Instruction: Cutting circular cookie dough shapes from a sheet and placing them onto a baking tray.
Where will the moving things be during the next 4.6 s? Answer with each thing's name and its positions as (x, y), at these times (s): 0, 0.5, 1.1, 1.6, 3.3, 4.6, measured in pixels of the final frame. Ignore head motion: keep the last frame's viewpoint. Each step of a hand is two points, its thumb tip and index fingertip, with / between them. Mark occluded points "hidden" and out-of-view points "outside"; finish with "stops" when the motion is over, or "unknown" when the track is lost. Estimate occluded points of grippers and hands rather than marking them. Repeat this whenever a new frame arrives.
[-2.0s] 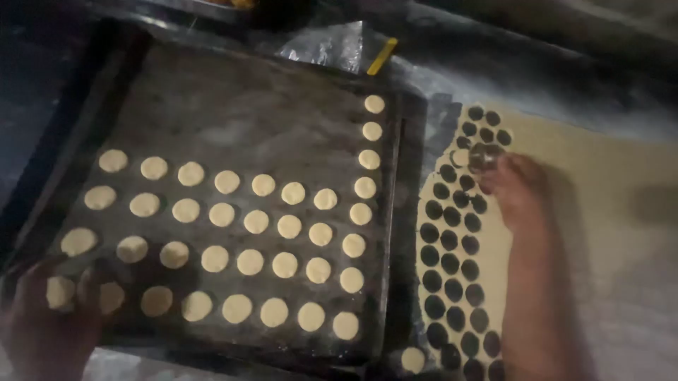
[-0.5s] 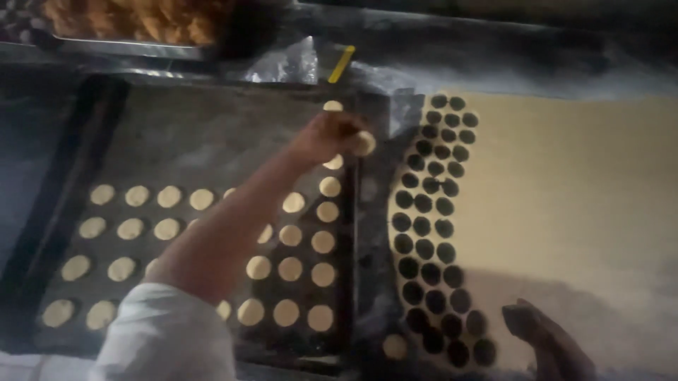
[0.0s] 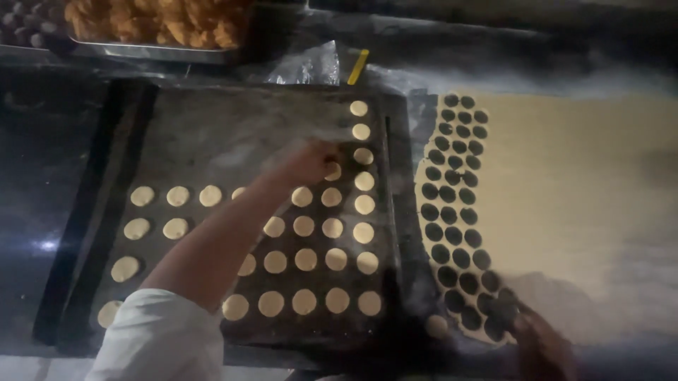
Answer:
small round metal cookie cutter: (504, 309) (526, 344) (580, 313) (581, 296) (580, 325) (389, 153)
round dough cutout: (333, 170) (334, 165) (341, 154) stops
left hand: (333, 168)/(341, 159) (333, 156)/(342, 145) (333, 142)/(341, 130) (334, 144)/(337, 131) (328, 148)/(329, 127) (331, 129)/(334, 110)
right hand: (522, 324)/(512, 302) (541, 360)/(534, 345) (587, 327)/(574, 313) (594, 306)/(583, 292) (576, 332)/(557, 327) (400, 148)/(397, 150)

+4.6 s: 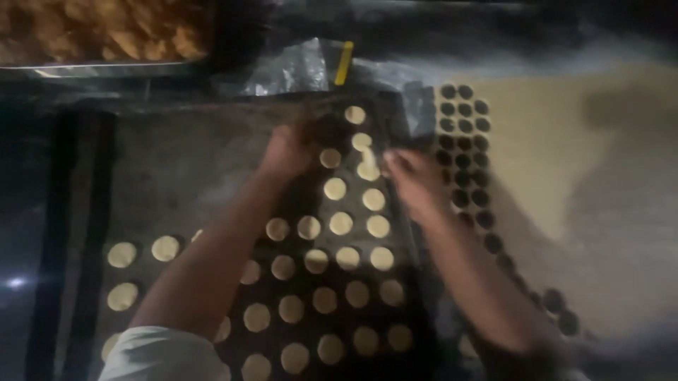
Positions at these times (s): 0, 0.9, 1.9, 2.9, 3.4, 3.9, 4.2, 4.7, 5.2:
small round metal cookie cutter: (379, 162) (546, 256) (428, 171) (529, 220) (513, 214) (424, 209) (312, 183) (462, 226) (502, 229)
round dough cutout: (368, 160) (315, 123) stops
round dough cutout: hidden hidden (414, 173) (308, 101) stops
round dough cutout: hidden hidden hidden hidden hidden (411, 210) (370, 203) (287, 189) (287, 179)
left hand: (313, 140)/(313, 119) (306, 130)/(293, 118) (312, 151)/(299, 143) (296, 150)/(288, 141) (286, 140)/(284, 116) (307, 181)/(309, 155) (291, 201)/(292, 158) (291, 201)/(297, 169) (278, 193)/(280, 159)
right hand: (391, 156)/(387, 158) (541, 276)/(542, 257) (447, 176)/(439, 179) (535, 240)/(529, 226) (520, 233)/(515, 216) (439, 208)/(432, 212) (328, 189)/(326, 190) (479, 237)/(477, 236) (517, 243)/(516, 233)

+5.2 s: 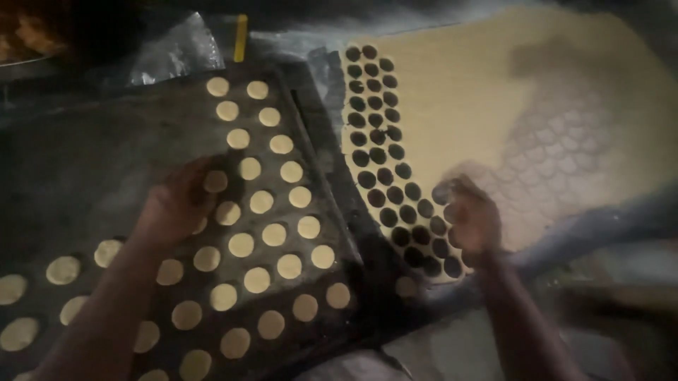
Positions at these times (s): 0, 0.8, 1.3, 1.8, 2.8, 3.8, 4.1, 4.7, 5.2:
small round metal cookie cutter: (445, 193) (307, 154) (335, 148) (443, 168) (323, 126) (429, 189) (460, 183) (442, 147) (350, 127)
round dough cutout: hidden (293, 156) (211, 167) (210, 161) (218, 153) stops
round dough cutout: hidden hidden hidden hidden (276, 194) (212, 138) (217, 131) (212, 121) (212, 121)
left hand: (214, 196)/(208, 159) (220, 177)/(214, 145) (216, 181)/(207, 142) (206, 167)/(203, 138) (223, 173)/(221, 141) (214, 135)/(215, 122) (207, 131)/(197, 110) (190, 114)/(186, 106) (201, 121)/(194, 109)
right hand: (460, 203)/(458, 195) (314, 153)/(310, 160) (330, 152)/(331, 147) (449, 180)/(441, 164) (330, 115)/(326, 116) (449, 196)/(442, 201) (470, 193)/(469, 182) (452, 148)/(441, 141) (361, 124)/(355, 131)

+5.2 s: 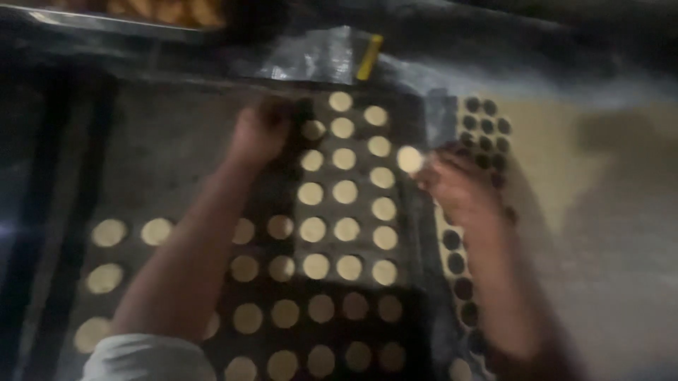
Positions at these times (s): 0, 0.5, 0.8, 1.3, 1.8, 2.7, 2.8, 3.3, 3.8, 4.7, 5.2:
small round metal cookie cutter: (423, 161) (310, 110) (439, 167) (502, 180) (491, 186) (337, 168) (385, 183) (506, 157) (507, 155) (333, 162) (539, 197)
round dough cutout: (410, 160) (292, 109) (305, 92) stops
round dough cutout: hidden hidden hidden hidden (483, 189) (244, 171) (253, 170) (287, 163) stops
round dough cutout: hidden hidden hidden hidden hidden hidden hidden hidden (497, 158) (248, 175) (253, 165)
left hand: (284, 118)/(281, 105) (279, 127)/(278, 109) (282, 123)/(277, 111) (261, 115)/(263, 97) (258, 127)/(260, 115) (267, 178)/(268, 139) (268, 174)/(273, 141) (252, 168)/(258, 146) (252, 170)/(253, 146) (251, 196)/(258, 149) (255, 179)/(258, 153)
right hand: (435, 162)/(426, 167) (321, 114)/(320, 109) (445, 165)/(446, 166) (509, 186)/(503, 182) (500, 183)/(491, 181) (346, 180)/(347, 180) (396, 191)/(398, 191) (515, 162)/(508, 155) (509, 154)/(509, 153) (341, 175)/(343, 170) (543, 205)/(543, 210)

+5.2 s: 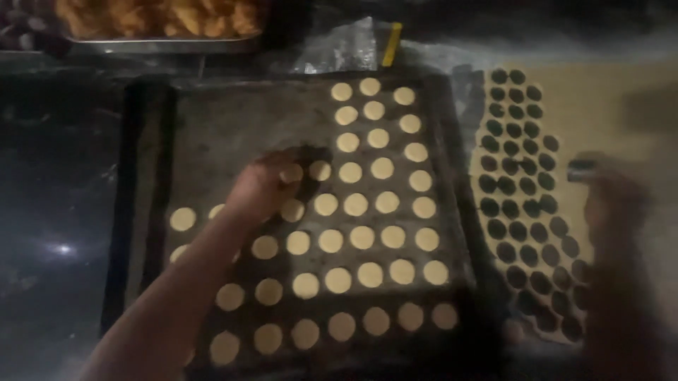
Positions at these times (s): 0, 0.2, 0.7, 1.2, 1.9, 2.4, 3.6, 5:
small round metal cookie cutter: (582, 170) (572, 146) (529, 113) (488, 141) (310, 161) (546, 148) (483, 118) (547, 73)
round dough cutout: hidden hidden hidden (480, 142) (269, 182) (277, 174) (270, 171) (270, 171)
round dough cutout: hidden hidden hidden hidden hidden hidden (475, 119) (236, 177)
left hand: (293, 187)/(292, 161) (288, 189)/(282, 155) (287, 198)/(279, 161) (281, 187)/(267, 156) (278, 189)/(281, 158) (277, 186)/(276, 152) (238, 187)/(223, 179) unknown
right hand: (588, 179)/(588, 183) (584, 151)/(575, 146) (537, 111)/(535, 112) (510, 145)/(501, 134) (319, 164)/(322, 168) (539, 169)/(533, 164) (493, 132)/(498, 107) (562, 77)/(550, 71)

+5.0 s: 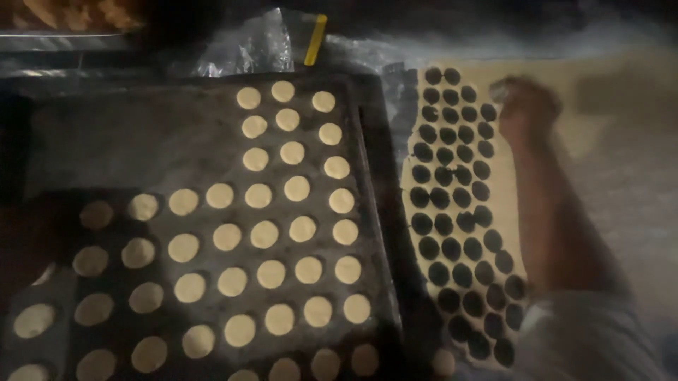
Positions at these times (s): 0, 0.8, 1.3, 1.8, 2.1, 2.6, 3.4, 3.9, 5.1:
small round metal cookie cutter: (500, 92) (323, 164) (104, 206) (381, 207) (487, 163) (467, 77) (340, 151) (291, 159) (484, 89)
round dough cutout: hidden (308, 172) (214, 195) (113, 220) (67, 219) (72, 224) stops
round dough cutout: hidden hidden hidden hidden hidden hidden (326, 146) (256, 177) (216, 170)
right hand: (515, 97)/(503, 90) (335, 156)/(326, 162) (126, 210)/(132, 207) (395, 217)/(400, 206) (494, 176)/(507, 183) (475, 88)/(471, 80) (349, 143)/(341, 147) (310, 173)/(309, 165) (489, 92)/(492, 84)

